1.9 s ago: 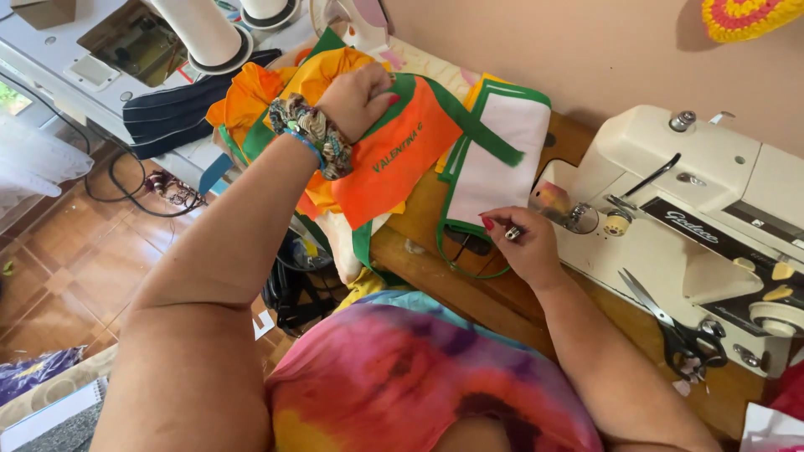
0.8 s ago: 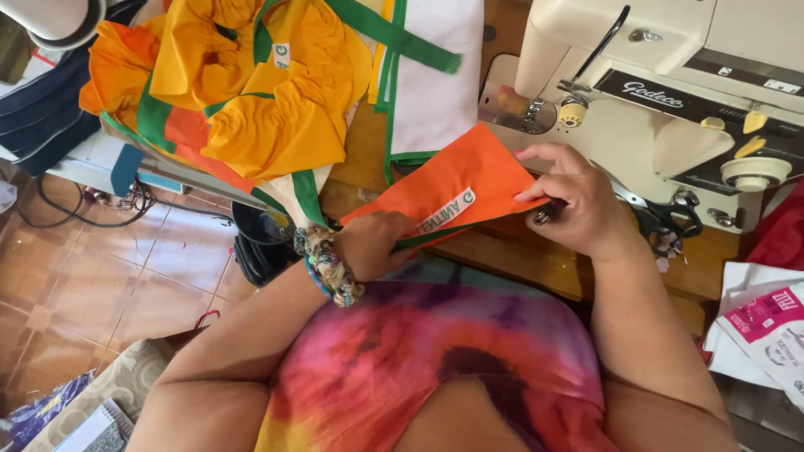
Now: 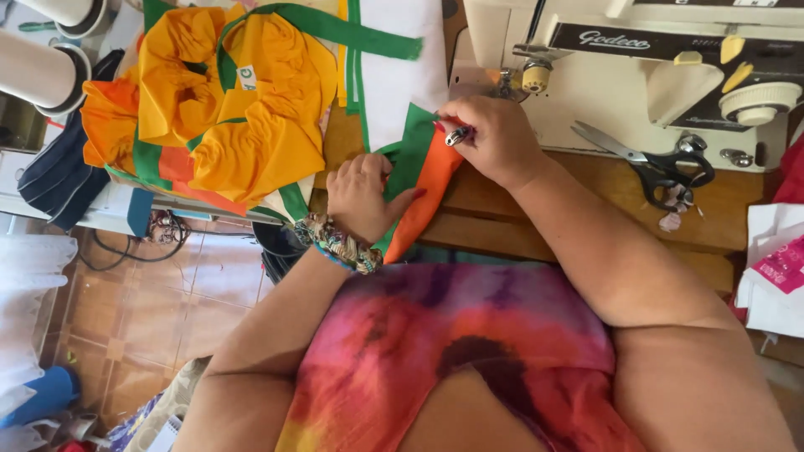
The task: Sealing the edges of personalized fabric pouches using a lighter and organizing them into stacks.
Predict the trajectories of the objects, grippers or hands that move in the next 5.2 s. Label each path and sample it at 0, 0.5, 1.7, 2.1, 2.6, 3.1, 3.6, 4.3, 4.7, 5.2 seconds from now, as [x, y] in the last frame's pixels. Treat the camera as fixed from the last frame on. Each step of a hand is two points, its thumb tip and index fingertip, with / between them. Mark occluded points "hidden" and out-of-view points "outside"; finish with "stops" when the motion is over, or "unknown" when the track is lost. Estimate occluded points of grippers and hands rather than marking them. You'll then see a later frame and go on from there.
small purple lighter: [457, 134] [438, 160] [433, 87] [412, 133] [419, 122] [417, 125] [415, 129] [395, 160] [410, 136] [451, 103]
orange and green fabric piece embroidered VALENTINA G: [417, 176] [407, 190] [341, 134] [366, 131] [387, 131] [385, 136] [383, 134] [383, 123] [379, 130] [391, 156]
left hand: [419, 195]/[385, 173] [404, 212]/[396, 202] [337, 116]/[345, 133] [360, 112]/[364, 125] [381, 110]/[386, 117] [373, 121]/[378, 126] [374, 120]/[379, 128] [371, 108]/[381, 113] [365, 126]/[378, 137] [370, 122]/[375, 118]
right hand: [441, 125]/[440, 113] [399, 134]/[399, 138] [406, 86]/[404, 72] [421, 114]/[422, 121] [430, 100]/[428, 114] [428, 103]/[426, 118] [423, 109]/[422, 126] [403, 138]/[405, 155] [419, 107]/[414, 137] [412, 109]/[427, 118]

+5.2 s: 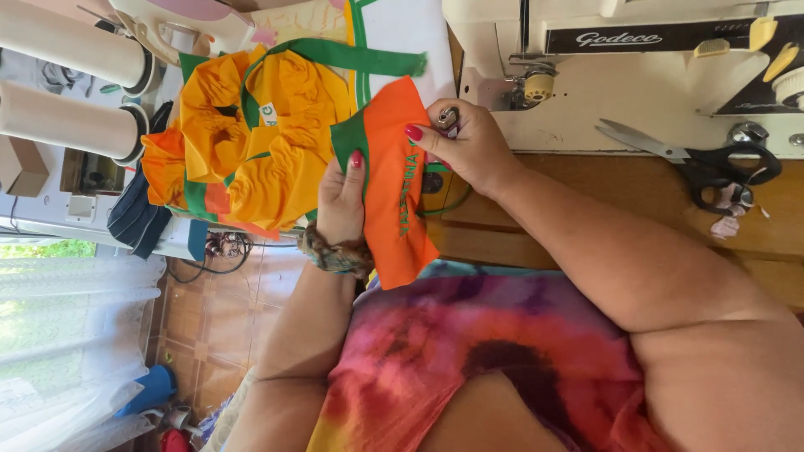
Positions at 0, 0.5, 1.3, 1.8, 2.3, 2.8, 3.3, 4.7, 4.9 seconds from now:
small purple lighter: [447, 121] [413, 173] [406, 186] [404, 194] [426, 145] [433, 141] [412, 191] [405, 216] [404, 212]
orange and green fabric piece embroidered VALENTINA G: [392, 180] [373, 169] [372, 168] [372, 165] [378, 168] [382, 162] [342, 141] [310, 121] [305, 125]
left hand: [367, 150]/[374, 144] [369, 159]/[369, 157] [371, 153]/[375, 150] [370, 151]/[373, 149] [401, 172]/[397, 162] [398, 174]/[397, 181] [358, 165]/[366, 162] [319, 131]/[323, 115] [311, 133]/[313, 118]
right hand: [408, 131]/[425, 138] [407, 149]/[413, 165] [408, 164]/[406, 176] [409, 169]/[407, 176] [402, 160]/[413, 157] [399, 161]/[406, 164] [387, 218]/[393, 185] [380, 236]/[393, 212] [384, 231]/[394, 216]

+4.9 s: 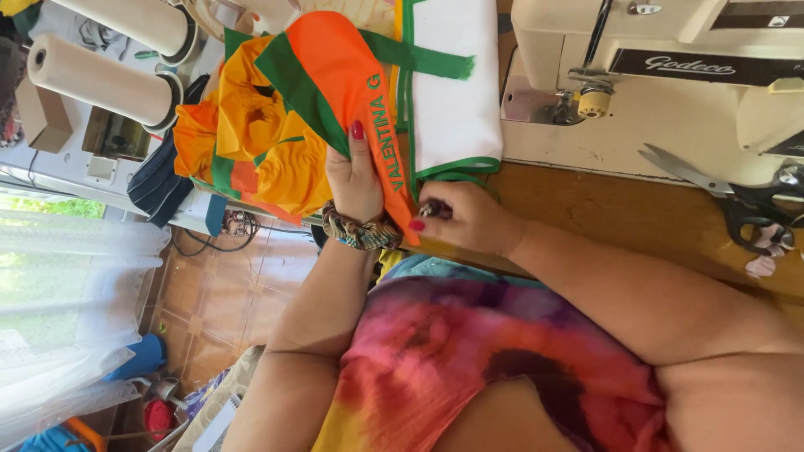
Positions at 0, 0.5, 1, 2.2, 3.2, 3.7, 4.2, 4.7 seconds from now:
small purple lighter: [433, 210] [433, 194] [431, 191] [441, 187] [459, 151] [466, 159] [446, 187] [447, 180]
orange and green fabric piece embroidered VALENTINA G: [348, 110] [395, 116] [390, 116] [405, 120] [411, 129] [414, 145] [397, 137] [399, 142]
left hand: [354, 119]/[357, 104] [385, 153]/[373, 128] [381, 146]/[366, 120] [393, 152]/[385, 128] [401, 138]/[404, 137] [425, 158]/[420, 145] [410, 156]/[405, 151] [410, 156]/[405, 155]
right hand: [411, 226]/[422, 212] [440, 179]/[441, 197] [437, 180]/[442, 192] [445, 169]/[443, 185] [438, 162]/[442, 159] [433, 163]/[446, 179] [448, 164]/[440, 186] [446, 153]/[440, 183]

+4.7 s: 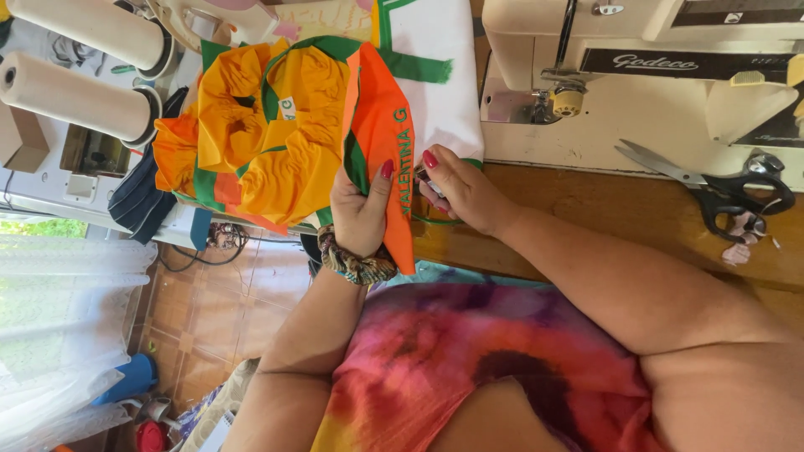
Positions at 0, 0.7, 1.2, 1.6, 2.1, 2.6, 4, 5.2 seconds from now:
small purple lighter: [430, 183] [435, 189] [440, 185] [444, 175] [457, 148] [461, 122] [455, 186] [501, 187]
orange and green fabric piece embroidered VALENTINA G: [381, 148] [391, 136] [394, 136] [394, 139] [390, 177] [374, 194] hidden [116, 212]
yellow ruffled fabric piece embroidered VALENTINA G: [274, 133] [274, 133] [274, 133] [274, 133] [274, 133] [274, 133] [274, 133] [380, 209]
left hand: [392, 161]/[387, 160] [396, 168]/[391, 164] [396, 172]/[393, 167] [395, 176]/[391, 177] [391, 168]/[393, 188] [390, 179]/[399, 183] unknown
right hand: [427, 157]/[424, 187] [430, 168]/[418, 180] [435, 161]/[421, 170] [439, 140]/[429, 166] [461, 109]/[434, 143] [445, 126]/[441, 102] [425, 192]/[430, 189] [465, 204]/[474, 171]

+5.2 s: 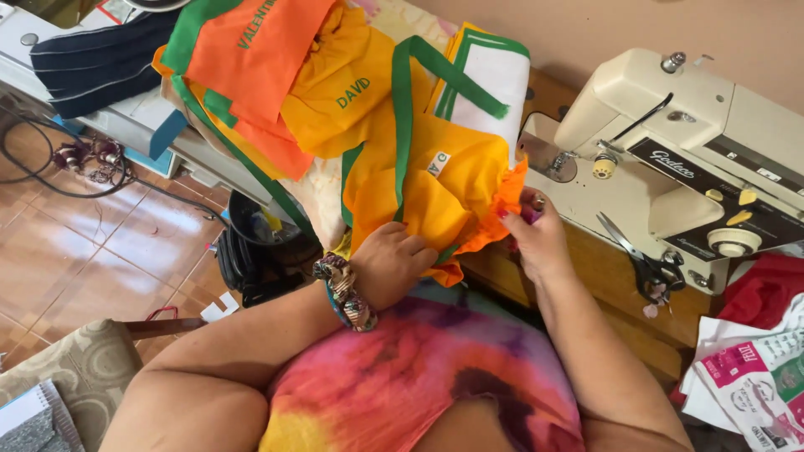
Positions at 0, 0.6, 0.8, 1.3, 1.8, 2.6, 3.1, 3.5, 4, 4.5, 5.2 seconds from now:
small purple lighter: [533, 210] [754, 283] [653, 190] [527, 199] [534, 189] [499, 187] [501, 106] [511, 116] [634, 251] [636, 285] [639, 341]
yellow ruffled fabric piece embroidered VALENTINA G: [427, 188] [576, 240] [478, 250] [421, 206] [415, 203] [408, 198] [409, 146] [417, 151] [427, 151] [424, 155] [423, 148]
left hand: [433, 260]/[429, 258] [424, 309]/[444, 291] [372, 227]/[387, 206] [417, 221]/[421, 204] [437, 236]/[433, 204] [391, 205]/[406, 183] [405, 149]/[424, 145] [434, 161]/[451, 144] [437, 158]/[457, 144] [438, 171]/[451, 156] [439, 169]/[451, 153]
right hand: [498, 213]/[512, 190] [681, 258]/[726, 234] [594, 171]/[629, 143] [506, 193]/[507, 185] [508, 198]/[520, 171] [481, 214]/[480, 188] [489, 114]/[483, 107] [496, 116]/[491, 112] [600, 236]/[580, 249] [695, 391]/[679, 405] [573, 300]/[578, 306]

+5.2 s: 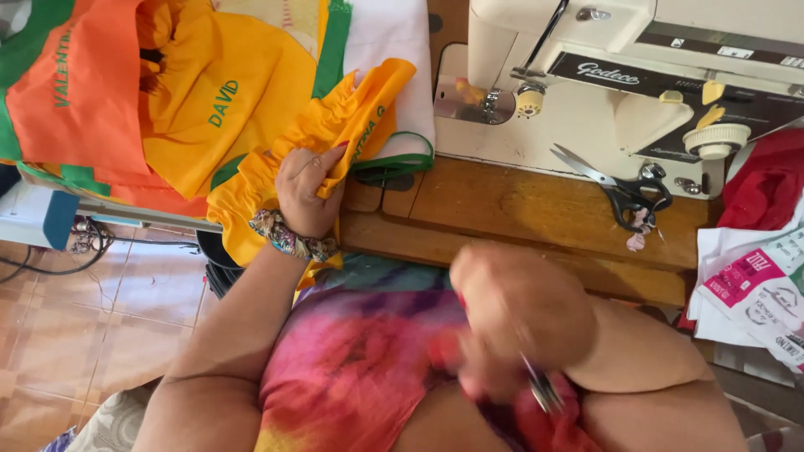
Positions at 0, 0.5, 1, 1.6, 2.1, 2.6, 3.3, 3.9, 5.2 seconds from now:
small purple lighter: [540, 387] [408, 128] [412, 135] [414, 128] [417, 126] [422, 126] [397, 148] [396, 153] [392, 159]
yellow ruffled fabric piece embroidered VALENTINA G: [317, 148] [323, 140] [340, 134] [344, 135] [343, 138] [344, 139] stops
left hand: [338, 169]/[343, 147] [333, 149]/[337, 129] [363, 149]/[371, 135] [364, 151]/[374, 136] [367, 156]/[374, 140] [366, 156]/[373, 138] [364, 153]/[372, 136] [366, 156]/[373, 139] [368, 157]/[368, 133]
right hand: [449, 352]/[470, 346] [406, 94]/[399, 132] [415, 117]/[411, 149] [419, 107]/[414, 133] [431, 105]/[419, 139] [453, 110]/[427, 141] [405, 127]/[393, 142] [405, 136]/[393, 159] [400, 136]/[389, 167]

